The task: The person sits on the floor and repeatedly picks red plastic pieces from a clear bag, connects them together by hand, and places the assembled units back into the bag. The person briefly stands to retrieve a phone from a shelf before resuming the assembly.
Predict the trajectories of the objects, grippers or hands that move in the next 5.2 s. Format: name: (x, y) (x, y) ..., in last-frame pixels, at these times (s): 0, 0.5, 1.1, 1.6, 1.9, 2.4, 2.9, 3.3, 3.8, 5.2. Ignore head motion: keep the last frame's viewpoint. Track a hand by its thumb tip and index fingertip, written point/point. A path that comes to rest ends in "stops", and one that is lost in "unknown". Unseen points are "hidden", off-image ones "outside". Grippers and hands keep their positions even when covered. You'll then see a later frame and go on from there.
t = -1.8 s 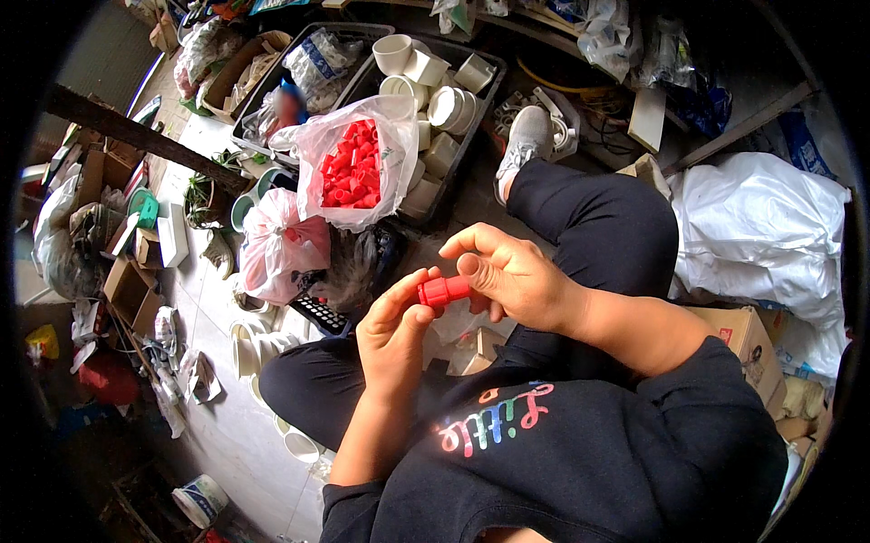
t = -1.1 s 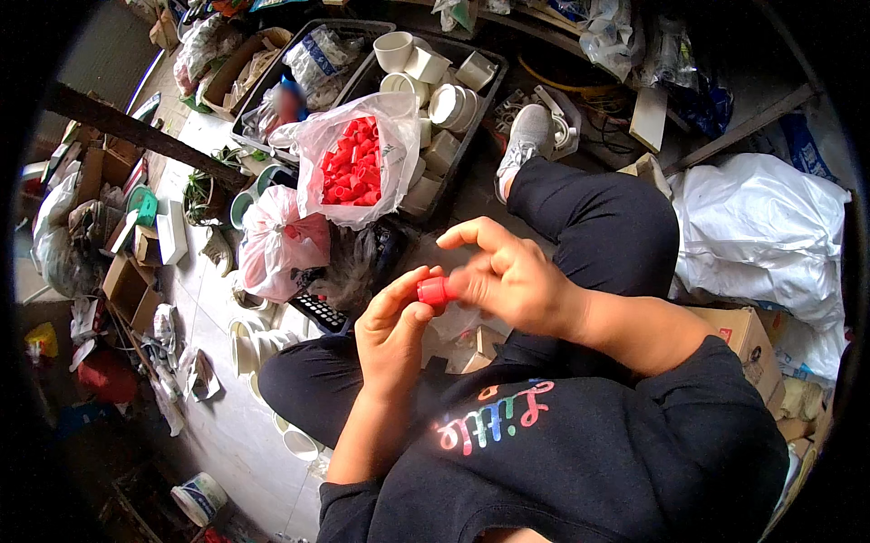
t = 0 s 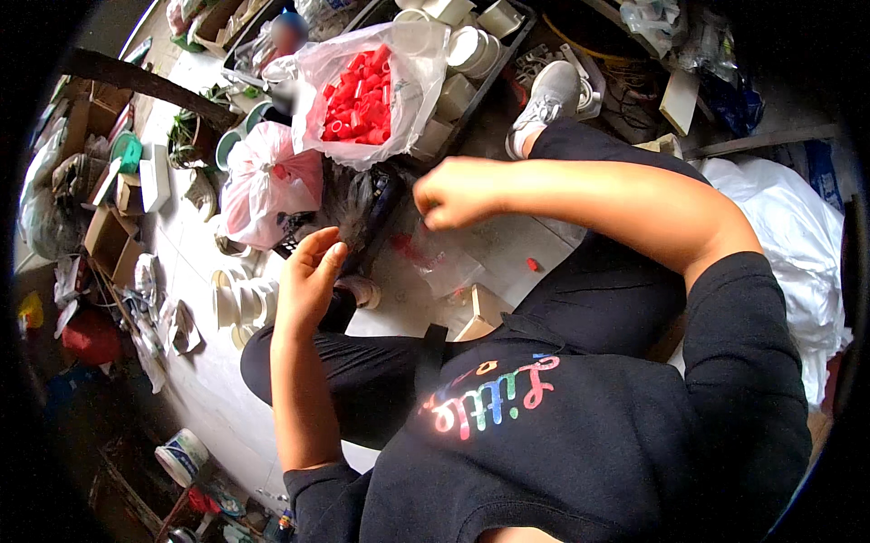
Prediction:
small clear plastic bag with red plugs: (432, 258) (432, 258) (427, 261) (400, 257) (383, 242) (390, 257) (419, 231) (362, 248) (367, 278) (288, 212)
handful of small red threaded plugs: (406, 248) (406, 248) (406, 248) (397, 241) (402, 237) (415, 226) (439, 207) (364, 192) (385, 225) hidden
left hand: (342, 245)/(338, 231) (343, 257)/(332, 242) (353, 254)/(339, 242) (357, 270)/(349, 264) (369, 284)/(366, 288) (402, 268)/(409, 247) (414, 224)/(434, 204) (341, 206)/(363, 179) (374, 228)/(384, 215) (348, 261)/(349, 240)
right hand: (437, 222)/(432, 211) (485, 285)/(472, 281) (456, 277)/(452, 272) (415, 246)/(418, 248) (401, 230)/(406, 227) (399, 254)/(399, 247) (390, 326)/(382, 318) (385, 382)/(377, 372) (387, 395)/(379, 385) (276, 200)/(269, 183)

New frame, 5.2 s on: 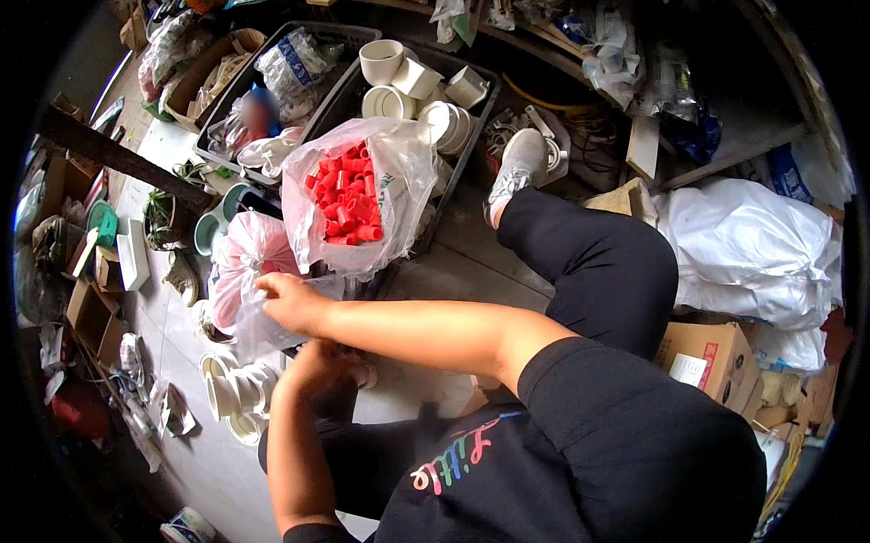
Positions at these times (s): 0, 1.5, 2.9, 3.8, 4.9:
small clear plastic bag with red plugs: (283, 315) (289, 296) stops
handful of small red threaded plugs: hidden (294, 289) (376, 326) (383, 338) (395, 340)
left hand: (350, 358)/(347, 337) (288, 291)/(289, 268) (381, 339)/(373, 327) (407, 354)/(381, 311) (417, 357)/(389, 318)
right hand: (270, 304)/(260, 287) (312, 192)/(316, 185) (423, 341)/(402, 328) (423, 327)/(423, 310) (425, 319)/(406, 290)

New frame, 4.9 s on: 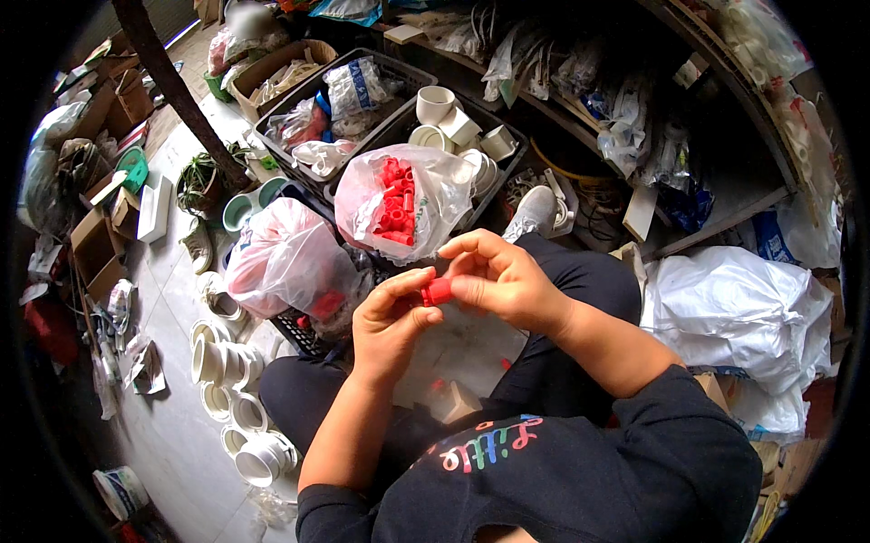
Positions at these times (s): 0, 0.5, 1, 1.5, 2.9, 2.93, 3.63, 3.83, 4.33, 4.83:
handful of small red threaded plugs: (424, 296) (424, 297) (359, 303) (304, 307) hidden hidden hidden hidden hidden (433, 296)
red plastic pipe fitting: hidden hidden hidden hidden (407, 332) (409, 327) (447, 308) (443, 301) (446, 292) (451, 299)
left hand: (437, 315)/(424, 277) (438, 315)/(425, 275) (444, 309)/(438, 294) (292, 264)/(303, 260) (366, 297)/(367, 299) (368, 301)/(370, 304) (435, 315)/(441, 296) (437, 314)/(436, 290) (433, 306)/(433, 286) (431, 302)/(433, 287)
right hand: (456, 274)/(443, 258) (453, 282)/(440, 253) (449, 286)/(439, 274) (465, 340)/(460, 327) (419, 342)/(392, 327) (420, 342)/(392, 327) (466, 328)/(458, 304) (457, 303)/(456, 286) (454, 302)/(446, 266) (458, 321)/(455, 289)

